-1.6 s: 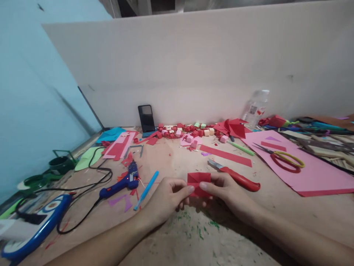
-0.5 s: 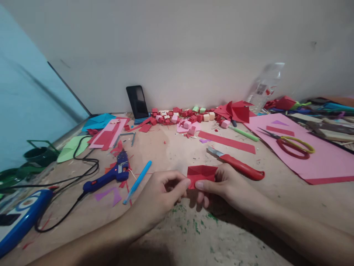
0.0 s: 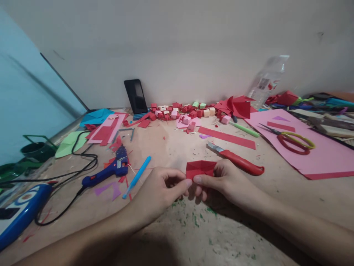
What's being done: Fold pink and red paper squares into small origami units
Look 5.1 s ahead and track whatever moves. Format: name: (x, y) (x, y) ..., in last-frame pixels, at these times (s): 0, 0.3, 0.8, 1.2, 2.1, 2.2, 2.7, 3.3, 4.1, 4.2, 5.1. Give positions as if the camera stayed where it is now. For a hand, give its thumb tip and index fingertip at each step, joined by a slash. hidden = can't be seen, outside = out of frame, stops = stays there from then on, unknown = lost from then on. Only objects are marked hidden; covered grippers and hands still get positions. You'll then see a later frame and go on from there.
red folded paper square: (200, 171) (199, 169) (198, 170) (198, 172) (197, 172) (196, 170) (193, 168) (192, 167) (194, 169) (194, 169) (195, 175)
right hand: (186, 180)/(194, 197) (188, 182)/(190, 193) (187, 184)/(192, 196) (186, 183)/(190, 196) (187, 177)/(193, 197) (188, 179)/(189, 192) (190, 175)/(189, 192) (192, 172)/(194, 191) (189, 175)/(188, 191) (190, 174)/(191, 192) (189, 174)/(191, 189)

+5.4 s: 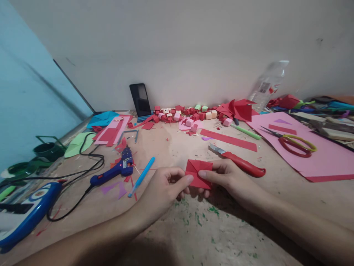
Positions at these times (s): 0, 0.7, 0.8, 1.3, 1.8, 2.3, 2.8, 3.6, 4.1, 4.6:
left hand: (195, 177)/(190, 192) (195, 177)/(190, 189) (195, 178)/(192, 189) (196, 179)/(191, 190) (194, 176)/(191, 180) (193, 175)/(192, 180) (194, 177)/(194, 175) (193, 172)/(190, 169) (195, 174)/(192, 174) (195, 178)/(189, 169)
right hand: (193, 174)/(199, 188) (194, 183)/(200, 188) (195, 183)/(201, 189) (196, 177)/(197, 181) (195, 174)/(198, 179) (194, 177)/(196, 182) (196, 177)/(196, 184) (195, 178)/(197, 181) (200, 177)/(190, 174) (193, 174)/(191, 177)

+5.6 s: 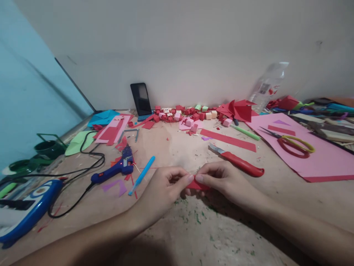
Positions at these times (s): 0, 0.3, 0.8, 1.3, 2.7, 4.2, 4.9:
red folded paper square: (196, 183) (195, 177) (197, 171) (195, 176) (194, 176) stops
left hand: (195, 175)/(195, 189) (195, 174)/(193, 174) (194, 175)/(196, 169) (194, 176)/(195, 175) (191, 172)/(190, 165) (188, 164)/(190, 168) (187, 163)/(188, 171)
right hand: (192, 176)/(196, 187) (193, 171)/(196, 184) (193, 178)/(193, 177) (192, 176)/(196, 184) (194, 172)/(195, 179) (194, 180)/(200, 184) (194, 180)/(199, 186)

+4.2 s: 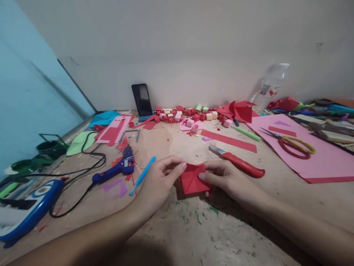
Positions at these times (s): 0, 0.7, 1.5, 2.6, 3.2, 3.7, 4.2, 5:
red folded paper square: (194, 179) (194, 178) (194, 179) (203, 176) (206, 180) (203, 176) stops
left hand: (189, 165)/(191, 169) (188, 164)/(189, 171) (188, 164)/(189, 171) (194, 187)/(198, 173) (194, 186)/(202, 184) (193, 183)/(201, 186) (204, 193)/(206, 188) (199, 181)/(200, 187)
right hand: (195, 180)/(200, 185) (194, 181)/(200, 186) (194, 179)/(199, 185) (195, 170)/(199, 175) (199, 177)/(202, 179) (197, 177)/(195, 180) (197, 174)/(199, 180) (191, 178)/(196, 184)

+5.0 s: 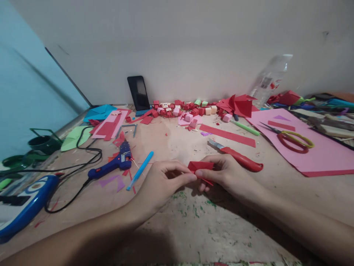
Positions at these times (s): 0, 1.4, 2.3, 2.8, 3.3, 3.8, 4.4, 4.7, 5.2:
red folded paper square: (201, 171) (193, 157) (192, 161) (193, 161) (193, 161) (186, 154) (189, 158) (190, 158) (194, 162)
left hand: (197, 176)/(198, 181) (188, 165)/(185, 167) (189, 164)/(189, 168) (188, 163)/(187, 175) (191, 165)/(188, 175) (186, 158)/(181, 169) (187, 161)/(184, 171) (186, 160)/(184, 173) (190, 166)/(187, 176)
right hand: (189, 173)/(194, 178) (194, 166)/(198, 168) (193, 166)/(194, 164) (192, 168)/(194, 171) (192, 166)/(195, 170) (196, 164)/(201, 162) (194, 165)/(200, 168) (195, 164)/(201, 168) (193, 166)/(194, 174)

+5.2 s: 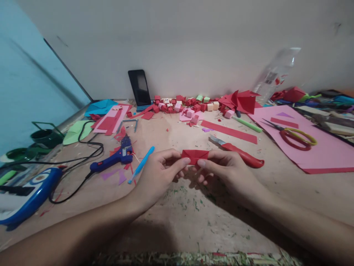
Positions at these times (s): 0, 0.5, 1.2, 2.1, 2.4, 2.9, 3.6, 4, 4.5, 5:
red folded paper square: (195, 157) (196, 155) (200, 168) (198, 170) (199, 168) (200, 172) (199, 173) (198, 173) (199, 171) (199, 170)
left hand: (191, 160)/(188, 170) (192, 163)/(192, 172) (195, 171)/(198, 174) (193, 162)/(194, 169) (192, 160)/(192, 166) (193, 167)/(200, 171) (193, 168)/(197, 177) (194, 171)/(196, 178) (195, 171)/(199, 180) (195, 173)/(198, 183)
right hand: (194, 160)/(195, 168) (195, 157)/(198, 169) (195, 174)/(192, 175) (197, 168)/(199, 181) (200, 165)/(198, 181) (196, 171)/(196, 184) (195, 168)/(194, 178) (193, 167)/(194, 176) (195, 165)/(196, 173) (196, 164)/(198, 169)

